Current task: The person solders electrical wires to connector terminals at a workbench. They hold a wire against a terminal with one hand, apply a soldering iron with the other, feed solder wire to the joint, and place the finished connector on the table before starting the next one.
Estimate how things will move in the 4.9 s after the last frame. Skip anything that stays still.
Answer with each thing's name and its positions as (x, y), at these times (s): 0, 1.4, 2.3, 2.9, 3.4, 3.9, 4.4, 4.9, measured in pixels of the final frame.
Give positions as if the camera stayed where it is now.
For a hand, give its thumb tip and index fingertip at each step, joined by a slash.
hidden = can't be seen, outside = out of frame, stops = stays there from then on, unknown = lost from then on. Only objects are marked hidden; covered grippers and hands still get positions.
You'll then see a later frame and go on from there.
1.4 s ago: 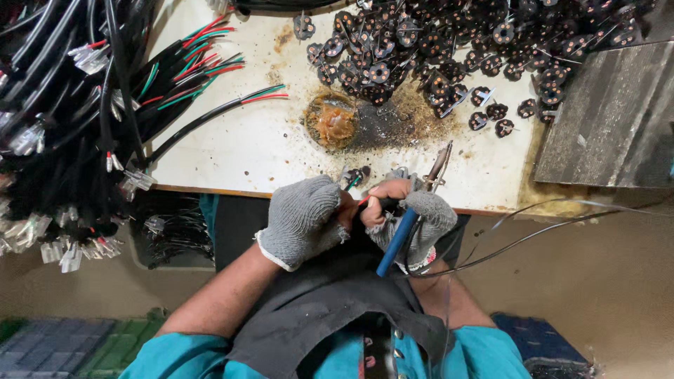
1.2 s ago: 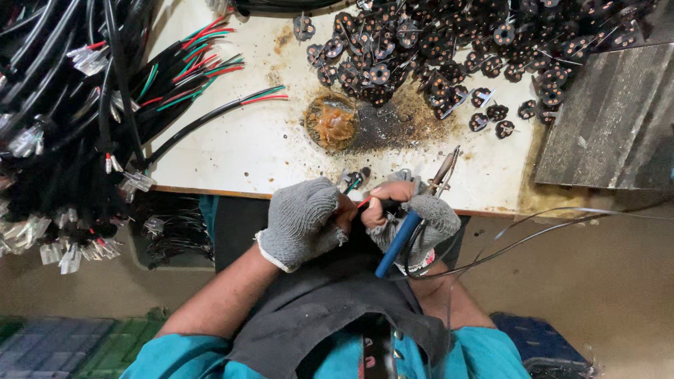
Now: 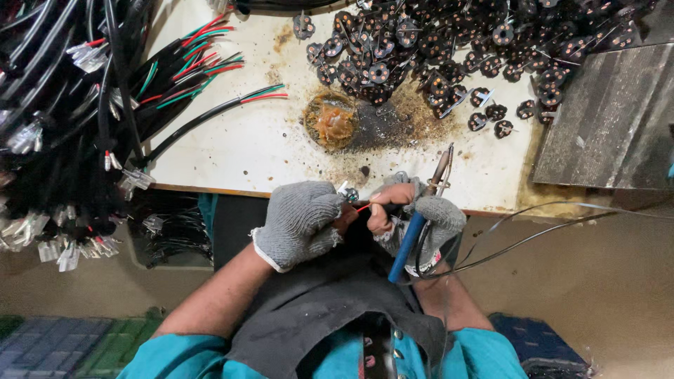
blue-handled soldering iron: (420, 216) (419, 221) (416, 215) (411, 219) (414, 218) (412, 219) (426, 202) (413, 214)
black cable with red and green wires and round connector: (349, 205) (348, 206) (353, 202) (350, 193) (346, 191) (344, 191) (275, 123) (280, 121)
left hand: (350, 223)/(341, 215) (354, 225)/(353, 200) (352, 216)/(347, 209) (350, 208)/(344, 205) (347, 217)/(346, 206) (350, 219)/(343, 210) (300, 138)/(285, 140) (301, 136)/(288, 136)
right hand: (418, 202)/(384, 200) (376, 210)/(378, 212) (377, 208)/(388, 202) (369, 204)/(378, 205) (384, 199)/(376, 201) (370, 212)/(383, 206) (378, 196)/(389, 179) (390, 204)/(389, 205)

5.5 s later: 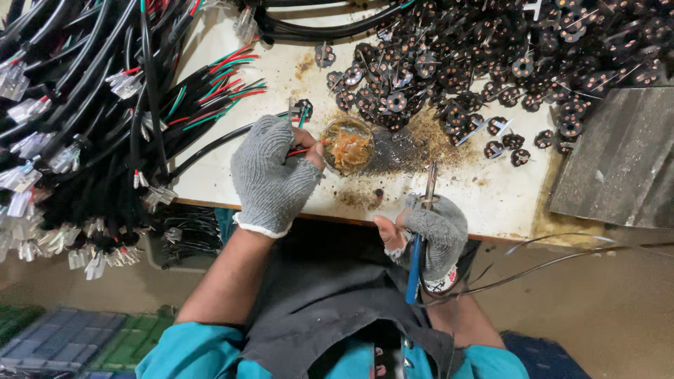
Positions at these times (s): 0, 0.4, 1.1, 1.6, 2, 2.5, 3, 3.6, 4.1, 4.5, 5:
blue-handled soldering iron: (420, 232) (420, 228) (420, 241) (407, 220) (402, 225) (398, 223) (392, 222) (404, 251) (405, 259) stops
black cable with red and green wires and round connector: (296, 137) (295, 136) (339, 231) (342, 232) (341, 201) (344, 203) (349, 203) (351, 199) stops
left hand: (320, 149)/(307, 150) (319, 142)/(306, 145) (338, 251)/(331, 245) (345, 243)/(336, 235) (337, 219)/(332, 209) (342, 219)/(336, 207) (347, 210)/(343, 202) (353, 204)/(341, 202) (349, 210)/(344, 203) stops
right hand: (377, 215)/(402, 228) (378, 213)/(406, 219) (363, 233)/(401, 235) (379, 218)/(382, 210) (358, 222)/(370, 216) (367, 217)/(374, 214) (360, 216)/(366, 207) (370, 247)/(381, 222) (384, 248)/(383, 231) (387, 245)/(378, 238) (384, 252)/(377, 235)

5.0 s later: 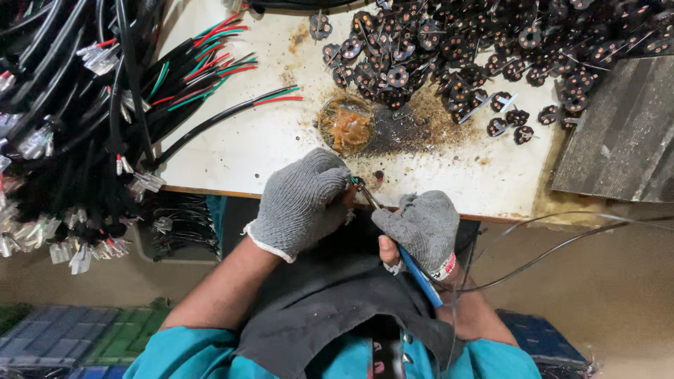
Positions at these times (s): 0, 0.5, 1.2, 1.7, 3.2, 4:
blue-handled soldering iron: (398, 242) (407, 245) (396, 247) (399, 244) (541, 151) (433, 174)
right hand: (382, 237)/(375, 220) (385, 238)/(381, 223) (380, 232)/(373, 229) (383, 235)/(375, 224) (492, 133)/(544, 125) (404, 165)/(413, 158)

